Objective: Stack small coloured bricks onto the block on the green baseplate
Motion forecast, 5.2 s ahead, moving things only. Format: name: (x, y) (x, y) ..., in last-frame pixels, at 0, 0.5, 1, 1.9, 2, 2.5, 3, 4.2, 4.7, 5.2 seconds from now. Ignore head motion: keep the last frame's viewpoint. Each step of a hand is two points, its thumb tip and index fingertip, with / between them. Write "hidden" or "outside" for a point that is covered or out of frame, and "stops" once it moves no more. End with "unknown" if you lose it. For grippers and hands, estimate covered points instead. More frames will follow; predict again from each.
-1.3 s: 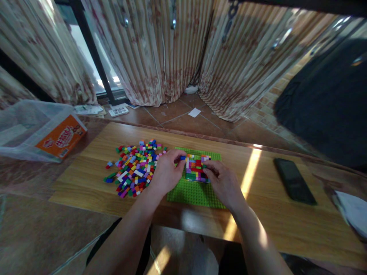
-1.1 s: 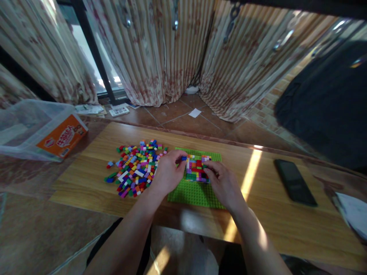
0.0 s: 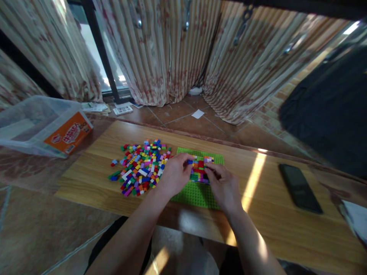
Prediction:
small blue brick: (190, 162) (190, 162) (190, 161) (204, 167) (205, 167) (208, 169) (216, 167) hidden hidden hidden
left hand: (190, 165)/(195, 161) (190, 166)/(196, 161) (191, 165)/(196, 160) (202, 170)/(207, 160) (203, 170)/(207, 160) (206, 171)/(207, 169) (174, 157)/(179, 157) (173, 158)/(178, 160) stops
right hand: (208, 169)/(204, 166) (213, 167)/(208, 163) (208, 172)/(202, 162) (206, 170)/(203, 168) (206, 170)/(204, 167) (211, 168)/(207, 170) (217, 169)/(215, 167) (210, 168)/(208, 169) (208, 168)/(206, 169) (209, 169)/(207, 173)

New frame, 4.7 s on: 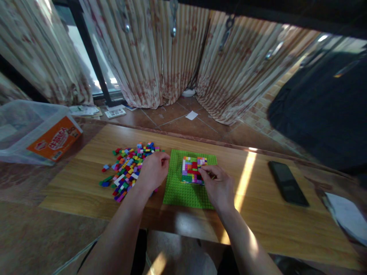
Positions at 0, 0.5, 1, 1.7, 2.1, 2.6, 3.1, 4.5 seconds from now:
left hand: (167, 160)/(172, 163) (167, 160)/(172, 163) (167, 160)/(171, 163) (171, 163)/(177, 163) (172, 163)/(177, 163) (173, 164)/(180, 164) (182, 167)/(188, 170) (182, 168)/(189, 167)
right hand: (201, 169)/(199, 170) (202, 170)/(200, 173) (205, 171)/(201, 174) (203, 171)/(201, 171) (206, 170)/(202, 171) (204, 170)/(201, 168) (203, 170)/(200, 170) (203, 167)/(205, 162)

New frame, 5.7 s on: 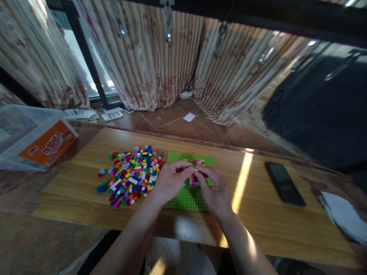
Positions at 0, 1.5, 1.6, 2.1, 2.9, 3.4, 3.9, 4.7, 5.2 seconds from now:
left hand: (195, 169)/(198, 170) (184, 170)/(186, 167) (184, 170)/(186, 167) (185, 171)/(189, 171) (191, 174)/(196, 171) (147, 157)/(153, 153) (143, 162)/(148, 159) (196, 171)/(200, 169) (200, 172)/(199, 170)
right hand: (198, 173)/(193, 168) (202, 171)/(202, 169) (202, 171)/(203, 169) (202, 170)/(203, 170) (210, 165)/(209, 166) (216, 164)/(215, 166) (213, 165)/(213, 166) (201, 169)/(200, 167) (202, 173)/(199, 168)

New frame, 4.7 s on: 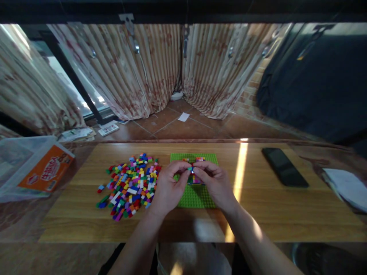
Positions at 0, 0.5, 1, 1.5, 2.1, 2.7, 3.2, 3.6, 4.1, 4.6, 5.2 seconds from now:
small blue brick: (190, 169) (193, 173) (211, 164) (205, 170) (204, 170) (204, 170) hidden hidden hidden hidden hidden
left hand: (190, 172)/(193, 169) (193, 172)/(192, 170) (182, 167)/(182, 164) (181, 168)/(184, 166) (181, 170)/(185, 169) (181, 170)/(185, 169) (185, 173)/(189, 171) (179, 170)/(184, 167) (151, 170)/(156, 167) (152, 161)/(155, 158) (147, 170)/(156, 169)
right hand: (193, 169)/(192, 167) (194, 173)/(192, 168) (212, 164)/(210, 161) (205, 173)/(206, 170) (204, 174)/(205, 170) (204, 169)/(206, 172) (203, 167)/(205, 172) (213, 159)/(213, 168) (207, 162)/(208, 170) stops

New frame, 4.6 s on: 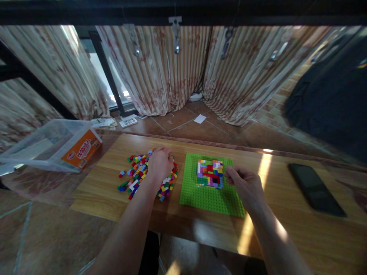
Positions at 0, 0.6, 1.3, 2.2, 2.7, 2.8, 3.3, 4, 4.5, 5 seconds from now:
small orange brick: hidden hidden hidden (215, 169) (225, 173) (224, 174) (220, 175) (220, 174) (221, 174) hidden
left hand: (170, 156)/(172, 154) (164, 163)/(172, 164) (176, 169)/(181, 173) (218, 170)/(218, 171) (197, 166)/(199, 164) (199, 167)/(202, 166) (199, 168)/(203, 168) (200, 170)/(203, 169) stops
right hand: (226, 167)/(226, 174) (226, 167)/(226, 175) (226, 167)/(225, 174) (217, 173)/(214, 171) (226, 175)/(224, 174) (224, 176)/(222, 175) (221, 177)/(219, 175) (221, 176)/(220, 174) (220, 176)/(221, 174) (221, 176)/(223, 172)

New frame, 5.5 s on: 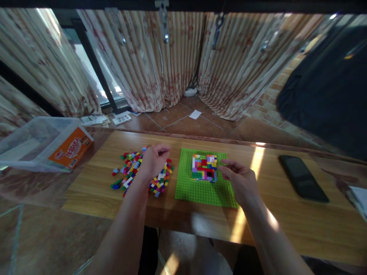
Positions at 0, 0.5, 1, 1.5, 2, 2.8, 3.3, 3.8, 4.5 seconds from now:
green baseplate with multicoloured block: (205, 176) (205, 176) (205, 176) (205, 176) (205, 176) (205, 176) (205, 176) (211, 179) (213, 181)
small red brick: hidden hidden (183, 158) (206, 165) (224, 165) (216, 169) hidden hidden hidden
left hand: (169, 153)/(173, 151) (168, 160)/(171, 161) (182, 158)/(183, 161) (207, 168)/(206, 172) (195, 160)/(195, 166) (194, 165)/(195, 167) (194, 166)/(194, 167) unknown
right hand: (218, 166)/(221, 163) (217, 165)/(219, 163) (218, 164)/(216, 162) (208, 171)/(205, 167) (224, 167)/(224, 166) (216, 171)/(218, 170) (216, 171)/(219, 168) (225, 160)/(220, 164) (225, 158)/(221, 159)

